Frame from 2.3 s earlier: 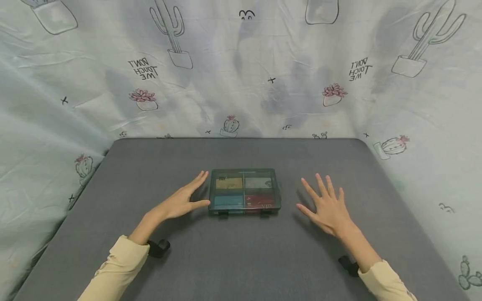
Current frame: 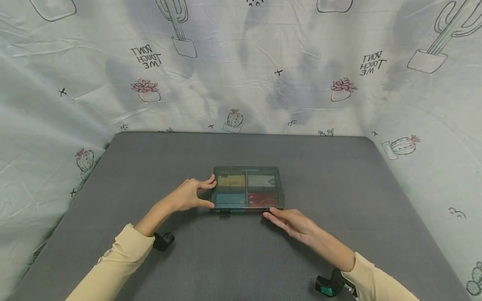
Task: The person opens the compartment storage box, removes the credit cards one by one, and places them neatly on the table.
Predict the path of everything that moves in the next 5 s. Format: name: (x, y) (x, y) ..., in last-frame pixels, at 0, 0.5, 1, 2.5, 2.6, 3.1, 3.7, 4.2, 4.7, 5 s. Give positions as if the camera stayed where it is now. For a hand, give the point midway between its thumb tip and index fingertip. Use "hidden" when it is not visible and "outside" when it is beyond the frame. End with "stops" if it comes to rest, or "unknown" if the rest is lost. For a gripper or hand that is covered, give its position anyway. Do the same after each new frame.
right hand: (270, 212) (269, 209) (268, 217) (218, 211) (218, 211) (221, 226) (270, 212) (275, 203) (277, 205) (277, 199)

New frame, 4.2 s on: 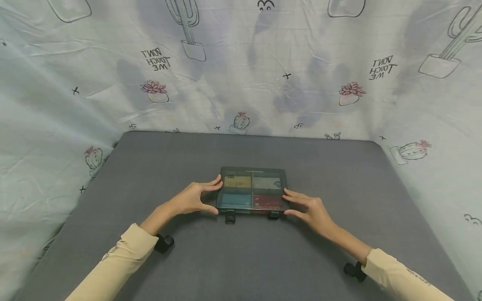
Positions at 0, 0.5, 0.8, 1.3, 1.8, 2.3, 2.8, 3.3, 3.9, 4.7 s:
translucent dark green compartment box: (252, 191) (252, 195) (253, 194) (254, 192) (255, 191) (253, 189) (252, 183) stops
right hand: (283, 207) (285, 209) (285, 203) (289, 195) (292, 184) (289, 153) (283, 154) (281, 156) (279, 160) (279, 163)

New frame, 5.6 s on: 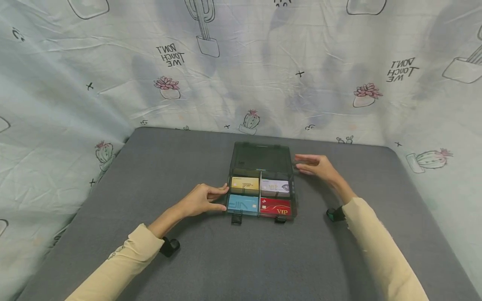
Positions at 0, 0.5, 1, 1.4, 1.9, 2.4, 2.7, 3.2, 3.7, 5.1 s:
right hand: (296, 162) (302, 169) (304, 179) (305, 189) (302, 205) (299, 215) (296, 213) (289, 209) (284, 207) (286, 204)

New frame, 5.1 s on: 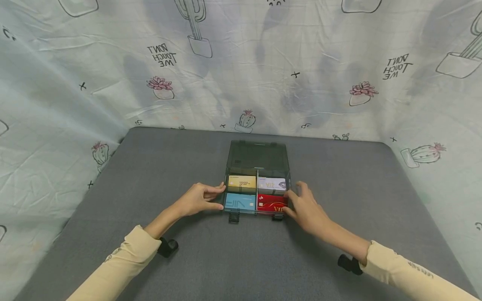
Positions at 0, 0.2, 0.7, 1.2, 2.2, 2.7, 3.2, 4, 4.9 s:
red VIP card: (273, 203) (273, 204) (273, 203) (280, 202) (284, 205) (289, 200) (294, 196) (313, 185) (323, 178)
right hand: (282, 205) (281, 206) (281, 198) (287, 195) (290, 207) (295, 203) (301, 198) (319, 188) (328, 180)

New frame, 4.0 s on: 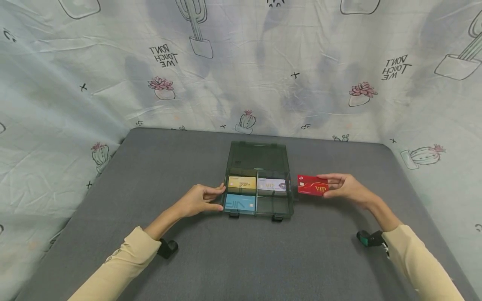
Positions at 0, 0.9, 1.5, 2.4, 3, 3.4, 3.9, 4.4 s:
red VIP card: (313, 186) (323, 178) (321, 171) (314, 161) (311, 156) stops
right hand: (319, 188) (328, 180) (325, 173) (318, 162) (315, 157) stops

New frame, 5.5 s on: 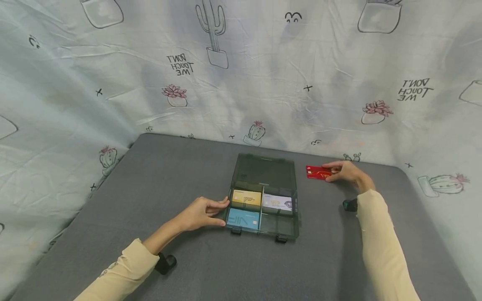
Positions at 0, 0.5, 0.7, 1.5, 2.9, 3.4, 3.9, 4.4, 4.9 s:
right hand: (324, 173) (325, 174) (325, 173) (326, 170) (333, 166) (329, 172) (324, 183) (315, 198) (306, 207)

